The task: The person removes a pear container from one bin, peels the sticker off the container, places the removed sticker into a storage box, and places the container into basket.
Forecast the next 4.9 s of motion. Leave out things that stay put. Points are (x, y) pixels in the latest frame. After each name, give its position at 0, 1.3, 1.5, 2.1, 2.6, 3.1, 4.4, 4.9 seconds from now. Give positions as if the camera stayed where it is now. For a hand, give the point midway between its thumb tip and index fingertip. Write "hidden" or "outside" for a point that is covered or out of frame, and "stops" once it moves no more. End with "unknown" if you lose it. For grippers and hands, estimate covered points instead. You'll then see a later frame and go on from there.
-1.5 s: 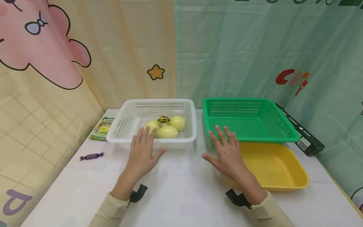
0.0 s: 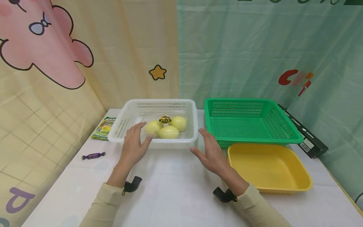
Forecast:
left hand: (146, 129) (140, 120) (140, 120) (139, 118) (139, 117) (142, 119) (145, 121) (146, 117)
right hand: (194, 139) (190, 133) stops

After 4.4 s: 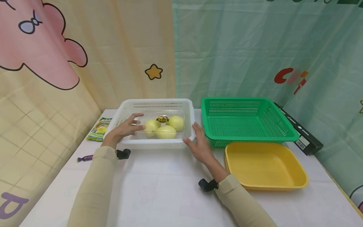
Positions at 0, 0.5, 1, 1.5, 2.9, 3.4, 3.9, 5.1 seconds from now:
clear plastic container of pears: (162, 125) (162, 124) (163, 122) (163, 121) (159, 113) (156, 111) (154, 122) (165, 177)
black and gold sticker: (162, 119) (164, 117) (165, 115) (165, 114) (160, 105) (155, 103) (151, 113) (162, 168)
left hand: (142, 121) (142, 117) (143, 113) (145, 113) (135, 105) (126, 105) (119, 119) (127, 175)

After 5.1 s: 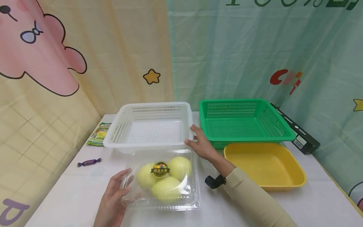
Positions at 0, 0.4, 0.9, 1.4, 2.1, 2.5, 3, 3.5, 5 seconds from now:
clear plastic container of pears: (163, 178) (168, 184) (172, 183) (171, 184) (171, 184) (171, 183) (172, 183) (171, 183) (179, 173)
black and gold sticker: (161, 170) (166, 175) (169, 172) stops
left hand: (127, 178) (134, 184) (139, 182) (141, 184) (141, 183) (141, 183) (141, 184) (141, 183) (155, 165)
right hand: (187, 134) (187, 133) (187, 133) (187, 133) (188, 136) (190, 145) (193, 162) (192, 173) (197, 165)

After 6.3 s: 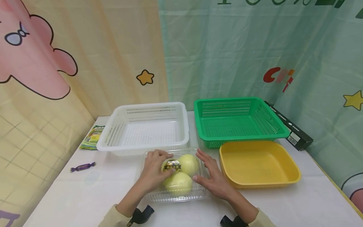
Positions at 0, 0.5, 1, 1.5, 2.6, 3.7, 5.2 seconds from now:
black and gold sticker: (172, 166) (173, 166) (172, 166) (172, 166) (171, 167) (191, 160) (225, 145)
left hand: (172, 165) (173, 167) (173, 169) (173, 170) (172, 170) (186, 160) (225, 148)
right hand: (193, 166) (193, 165) (194, 166) (194, 165) (194, 165) (242, 154) (292, 161)

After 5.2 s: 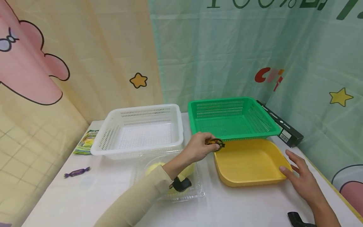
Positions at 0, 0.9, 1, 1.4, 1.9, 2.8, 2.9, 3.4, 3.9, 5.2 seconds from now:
black and gold sticker: (215, 143) (234, 141) (237, 141) (241, 142) (249, 155) (246, 162) (245, 162) (245, 161) (244, 162) (239, 161)
left hand: (218, 147) (234, 144) (237, 144) (241, 144) (250, 157) (245, 164) (245, 163) (245, 162) (248, 156) (246, 150)
right hand: (284, 158) (278, 163) stops

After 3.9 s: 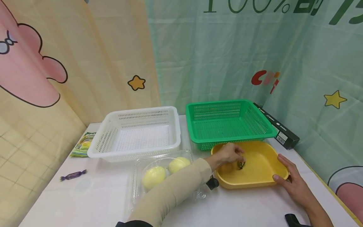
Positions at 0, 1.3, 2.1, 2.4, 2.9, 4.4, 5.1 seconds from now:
left hand: (245, 158) (243, 151) (212, 146) (201, 146) (183, 150) (132, 172) (133, 185)

